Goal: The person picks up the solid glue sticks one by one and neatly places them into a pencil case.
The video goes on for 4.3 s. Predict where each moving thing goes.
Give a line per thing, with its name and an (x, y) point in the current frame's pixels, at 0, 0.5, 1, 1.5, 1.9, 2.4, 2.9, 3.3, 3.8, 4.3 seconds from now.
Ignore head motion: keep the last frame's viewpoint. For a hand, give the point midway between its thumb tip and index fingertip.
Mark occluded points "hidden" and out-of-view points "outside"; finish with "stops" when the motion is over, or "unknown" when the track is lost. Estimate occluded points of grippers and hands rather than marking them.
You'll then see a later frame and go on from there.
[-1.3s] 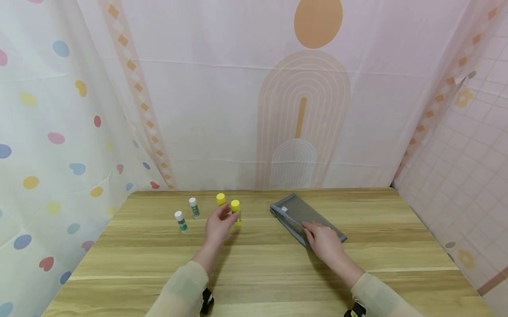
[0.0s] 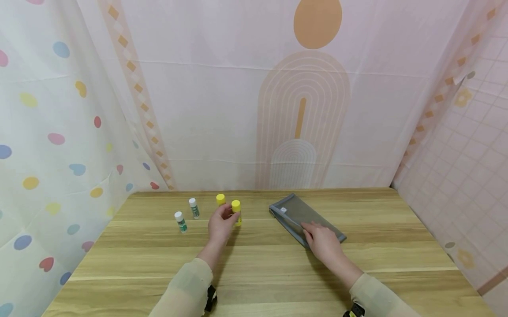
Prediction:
yellow glue stick: (237, 212) (238, 214) (249, 219) (265, 225) (273, 228) (280, 231) (287, 230) (291, 231) stops
left hand: (225, 208) (226, 209) (235, 213) (250, 218) (258, 221) (265, 224) (272, 223) (276, 223) stops

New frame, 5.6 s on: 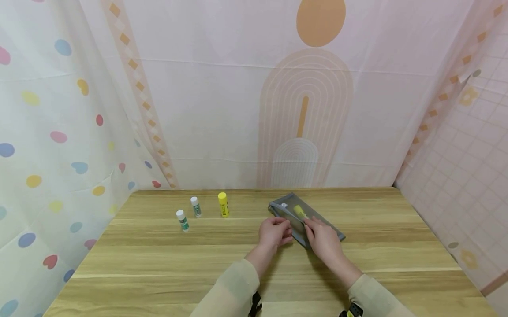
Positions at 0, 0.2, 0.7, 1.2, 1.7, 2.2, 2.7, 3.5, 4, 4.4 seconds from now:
left hand: (277, 221) (278, 221) (275, 222) (270, 221) (260, 213) (249, 207) (241, 204) (222, 199) (214, 195) (212, 196)

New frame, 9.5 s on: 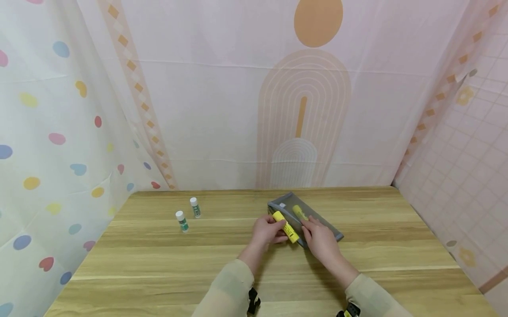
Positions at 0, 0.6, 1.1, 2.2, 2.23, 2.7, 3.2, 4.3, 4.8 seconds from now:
yellow glue stick: (287, 227) (289, 227) (290, 228) (296, 224) stops
left hand: (271, 222) (273, 221) (274, 221) (279, 221) (280, 222) (283, 224) (280, 222) (275, 218) (276, 215)

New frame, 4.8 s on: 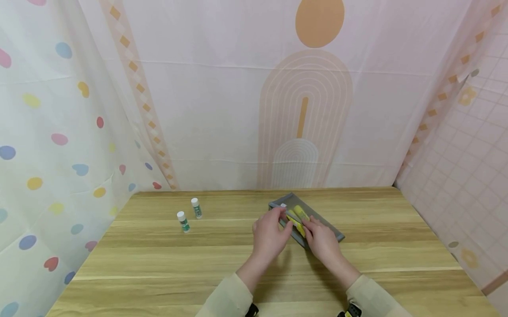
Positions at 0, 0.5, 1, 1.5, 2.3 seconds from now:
left hand: (278, 216) (277, 216) (268, 212) (253, 212) (220, 209)

